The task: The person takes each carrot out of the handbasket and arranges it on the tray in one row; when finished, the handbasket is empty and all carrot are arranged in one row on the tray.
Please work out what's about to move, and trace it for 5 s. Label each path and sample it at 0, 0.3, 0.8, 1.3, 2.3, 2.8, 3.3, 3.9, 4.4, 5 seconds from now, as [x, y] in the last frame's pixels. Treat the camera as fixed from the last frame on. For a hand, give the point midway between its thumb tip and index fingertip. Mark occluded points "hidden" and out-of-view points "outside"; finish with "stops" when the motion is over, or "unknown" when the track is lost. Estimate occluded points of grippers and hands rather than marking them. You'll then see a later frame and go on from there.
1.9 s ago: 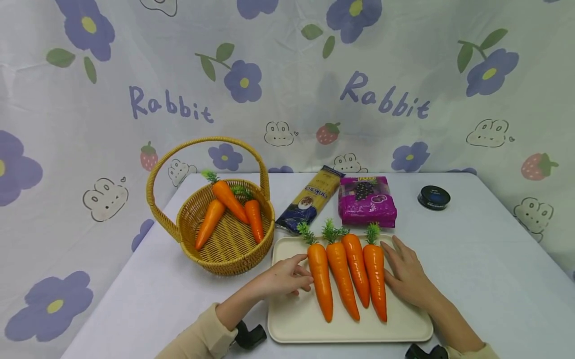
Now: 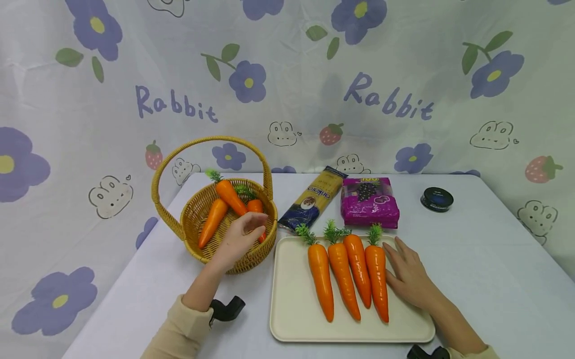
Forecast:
orange toy carrot: [256, 209] [256, 209] [256, 209] [258, 217] [259, 214] [260, 208] [263, 206] [260, 205] [267, 215] [294, 251]
left hand: [260, 225] [255, 224] [254, 226] [250, 215] [250, 217] [248, 211] [250, 209] [247, 210] [257, 221] [284, 252]

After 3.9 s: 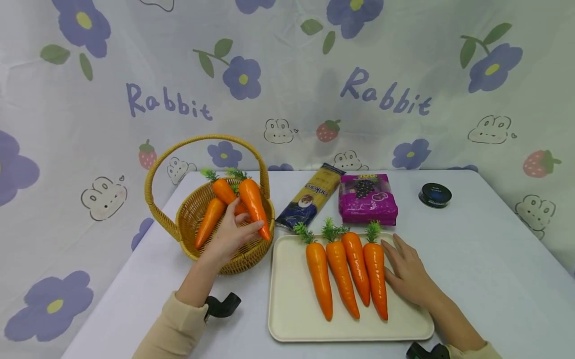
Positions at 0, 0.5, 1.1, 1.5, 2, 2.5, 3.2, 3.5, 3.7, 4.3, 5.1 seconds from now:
orange toy carrot: [320, 276] [320, 276] [320, 276] [320, 276] [320, 276] [323, 277] [331, 276] [336, 277] stops
orange toy carrot: [341, 275] [341, 275] [341, 275] [341, 275] [341, 275] [345, 276] [351, 277] [355, 278] stops
orange toy carrot: [357, 265] [357, 265] [357, 265] [357, 265] [357, 265] [362, 265] [370, 264] [373, 264] [378, 263] stops
orange toy carrot: [376, 277] [376, 277] [376, 277] [376, 277] [376, 277] [385, 279] [391, 280] [396, 280] [398, 281] [401, 280] [405, 280]
orange toy carrot: [255, 206] [263, 218] [292, 253] [299, 267] [298, 272] [302, 277] [313, 278] [319, 278] stops
left hand: [244, 210] [254, 221] [282, 251] [290, 262] [291, 266] [297, 271] [308, 272] [309, 271] [308, 269] [313, 267] [306, 272]

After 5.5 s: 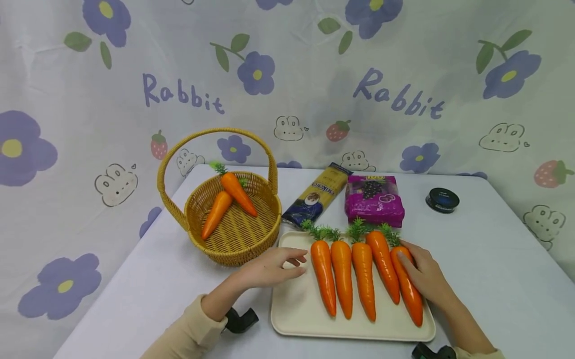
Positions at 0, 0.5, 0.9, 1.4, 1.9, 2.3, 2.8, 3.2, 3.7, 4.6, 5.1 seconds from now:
orange toy carrot: [238, 192] [238, 192] [238, 192] [238, 192] [239, 191] [239, 191] [236, 188] [240, 187] [246, 186] [250, 196] [263, 205]
left hand: [302, 263] [271, 222] [248, 208] [239, 200] [248, 208] [246, 209] [244, 204] [244, 201] [243, 198] [247, 211] [261, 225]

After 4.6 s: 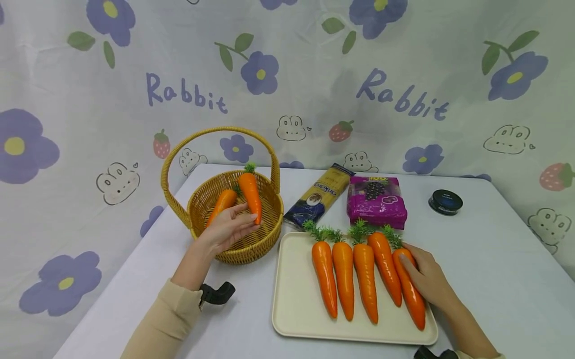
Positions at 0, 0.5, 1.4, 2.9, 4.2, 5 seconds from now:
orange toy carrot: [252, 195] [265, 205] [292, 250] [307, 271] stops
left hand: [248, 211] [262, 225] [286, 274] [297, 282] [300, 286] [298, 288]

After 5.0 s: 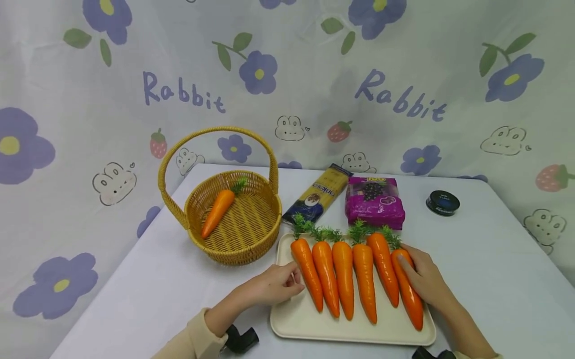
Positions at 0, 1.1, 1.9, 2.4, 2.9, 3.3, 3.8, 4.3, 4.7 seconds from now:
orange toy carrot: [219, 210] [219, 210] [219, 210] [223, 205] [229, 208] [235, 214] [237, 213] [245, 209] [249, 202]
left hand: [296, 289] [235, 228] [209, 213] [216, 212] [215, 217] [222, 228] [224, 222] [231, 220] [236, 217]

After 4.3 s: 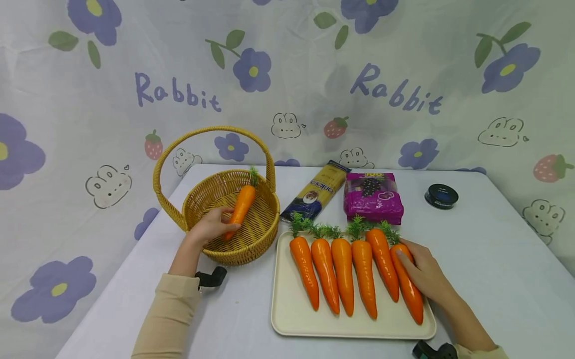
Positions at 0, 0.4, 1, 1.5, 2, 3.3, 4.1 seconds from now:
orange toy carrot: [242, 208] [245, 202] [244, 200] [259, 211] [268, 225] [281, 262] [284, 266]
left hand: [230, 219] [234, 216] [236, 219] [252, 231] [263, 245] [273, 267] [274, 267]

